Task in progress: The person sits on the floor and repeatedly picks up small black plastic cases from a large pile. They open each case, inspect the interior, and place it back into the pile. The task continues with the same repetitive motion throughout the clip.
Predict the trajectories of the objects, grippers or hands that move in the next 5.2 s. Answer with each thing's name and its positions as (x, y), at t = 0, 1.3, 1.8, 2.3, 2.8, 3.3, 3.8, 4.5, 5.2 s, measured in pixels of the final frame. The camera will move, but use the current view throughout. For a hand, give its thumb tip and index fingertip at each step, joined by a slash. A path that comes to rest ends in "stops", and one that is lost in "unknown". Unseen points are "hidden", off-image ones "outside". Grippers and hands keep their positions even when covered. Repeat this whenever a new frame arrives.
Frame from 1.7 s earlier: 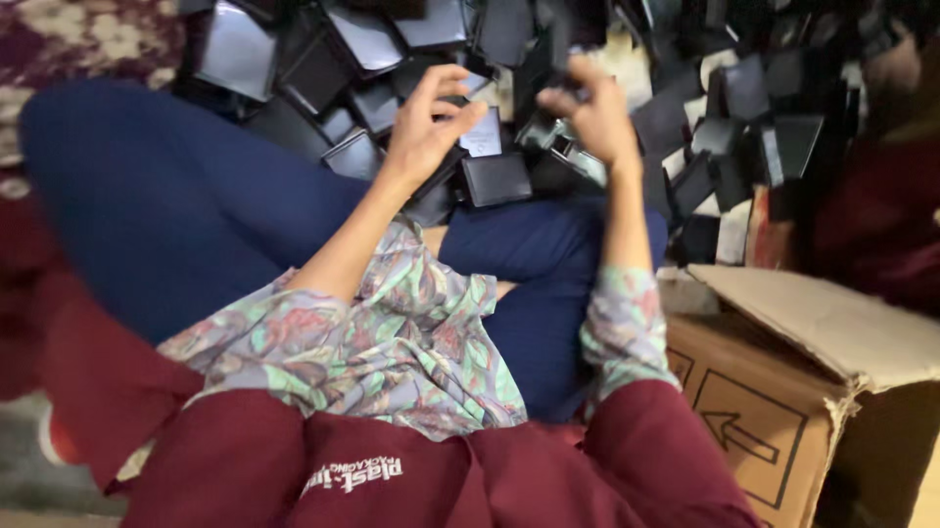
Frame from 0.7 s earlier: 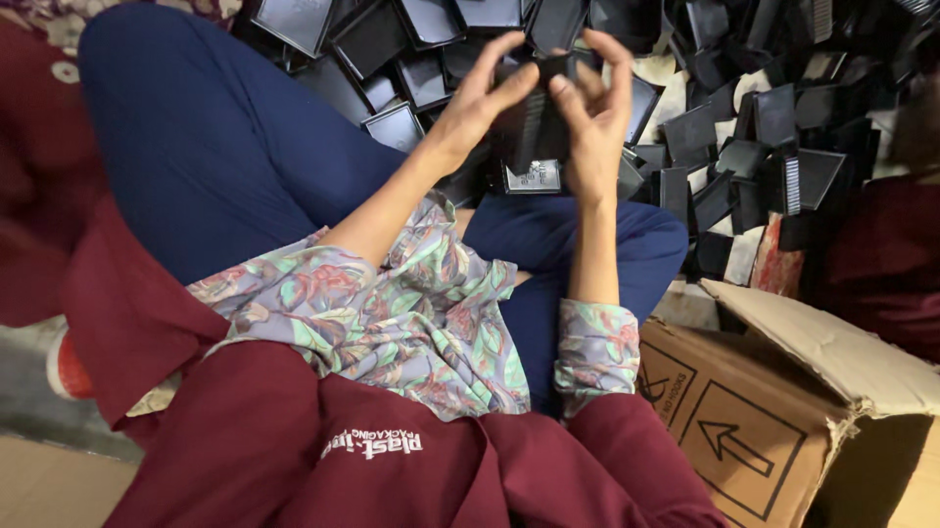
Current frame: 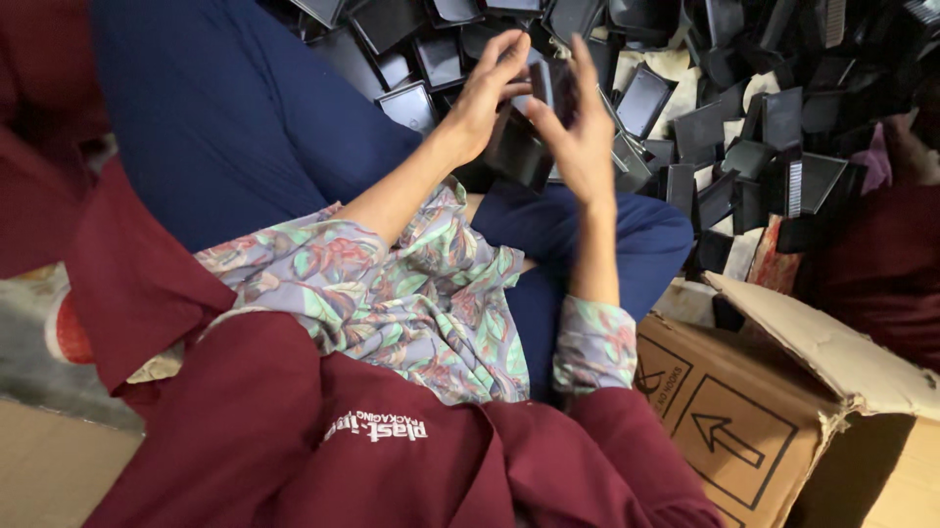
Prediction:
black plastic case with ribbed edge: (526, 125) (533, 122) (534, 124) (532, 128) (527, 131) (490, 112) (477, 105) (520, 105) (902, 495)
left hand: (517, 43)/(526, 36) (537, 96)/(538, 59) (535, 99)/(537, 65) (537, 106)/(541, 75) (520, 101)/(527, 77) (468, 71)/(495, 75) (458, 63)/(475, 79) (507, 72)/(498, 68) (471, 84)/(464, 102)
right hand: (526, 109)/(575, 41) (564, 94)/(565, 59) (567, 100)/(555, 66) (564, 107)/(563, 61) (562, 121)/(552, 79) (513, 131)/(512, 97) (472, 154)/(493, 102) (529, 121)/(539, 123) (819, 408)/(863, 354)

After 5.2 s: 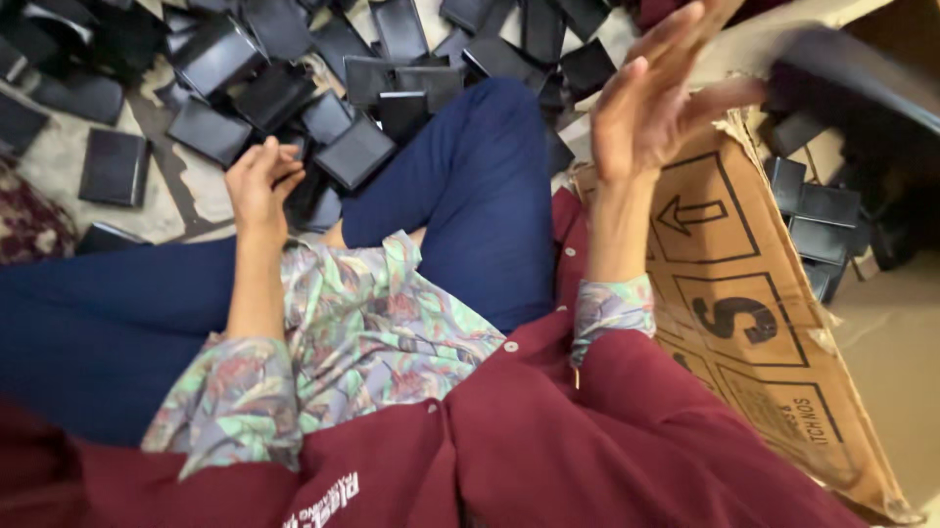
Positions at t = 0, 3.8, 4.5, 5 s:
left hand: (273, 141)/(286, 157) (313, 141)/(311, 142) stops

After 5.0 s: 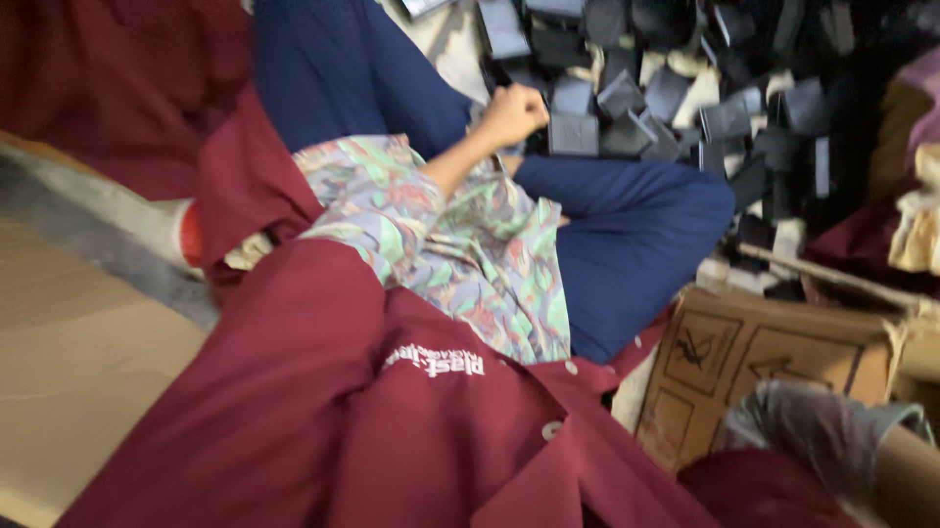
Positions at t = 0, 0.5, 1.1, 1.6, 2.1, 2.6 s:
left hand: (556, 112)/(551, 112) (556, 108)/(548, 106) (554, 130)/(545, 126) (539, 165)/(551, 107) (570, 142)/(578, 122) (605, 132)/(606, 113)

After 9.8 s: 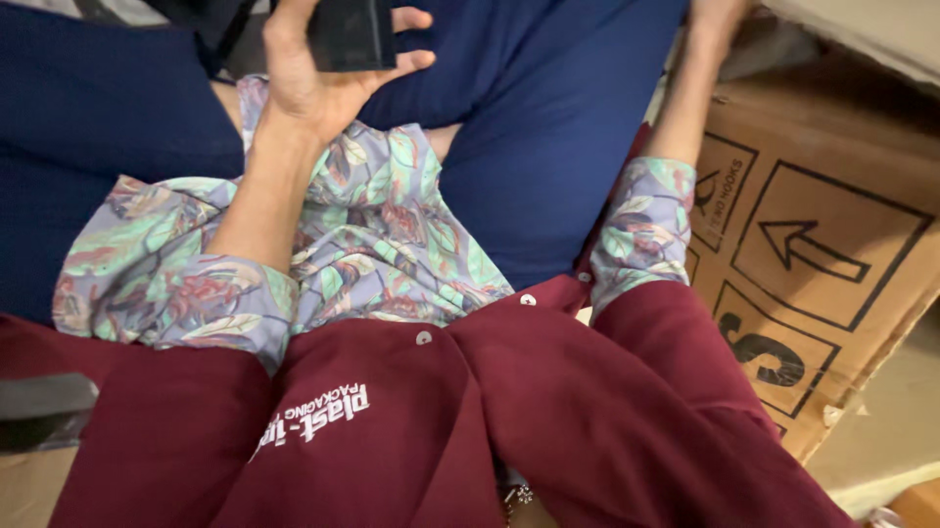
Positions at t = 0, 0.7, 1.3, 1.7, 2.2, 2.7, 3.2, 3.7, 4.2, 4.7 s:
black plastic case: (350, 32) outside outside outside outside (225, 1) (208, 12) (222, 23) outside outside

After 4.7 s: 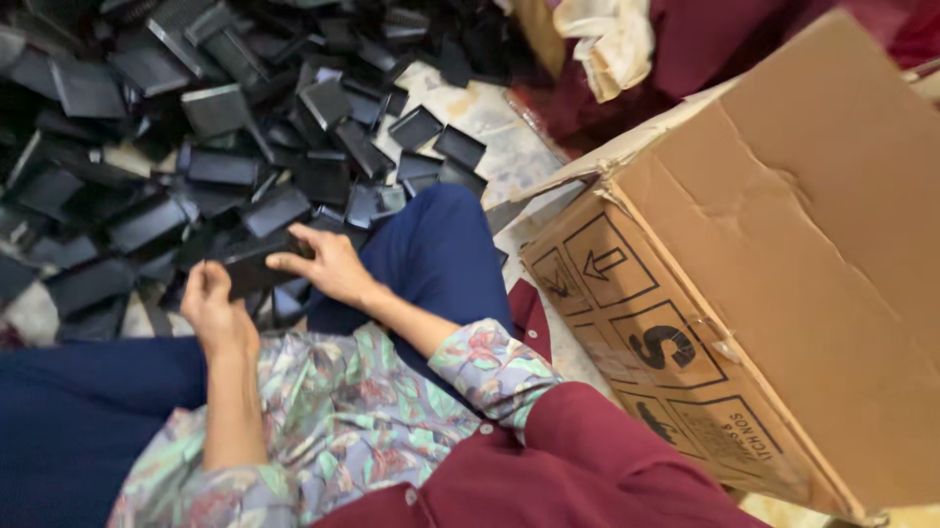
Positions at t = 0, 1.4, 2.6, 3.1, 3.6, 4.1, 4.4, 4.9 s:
black plastic case: (261, 265) (345, 356) (345, 356) (345, 356) (345, 356) (345, 356) (353, 360) (279, 311)
black plastic case: hidden (281, 270) (250, 283) (246, 280) (237, 285) (274, 238) (340, 208) (284, 267)
left hand: (212, 255)/(218, 249) (223, 244)/(242, 237) (198, 259)/(230, 258) (190, 261)/(226, 254) (172, 272)/(211, 262) (253, 242)/(255, 240) (379, 332)/(355, 310) (278, 273)/(258, 251)
right hand: (275, 258)/(287, 248) (316, 262)/(269, 243) (234, 291)/(230, 262) (234, 294)/(230, 264) (234, 311)/(216, 276) (292, 225)/(293, 214) (356, 164)/(345, 178) (282, 265)/(283, 254)

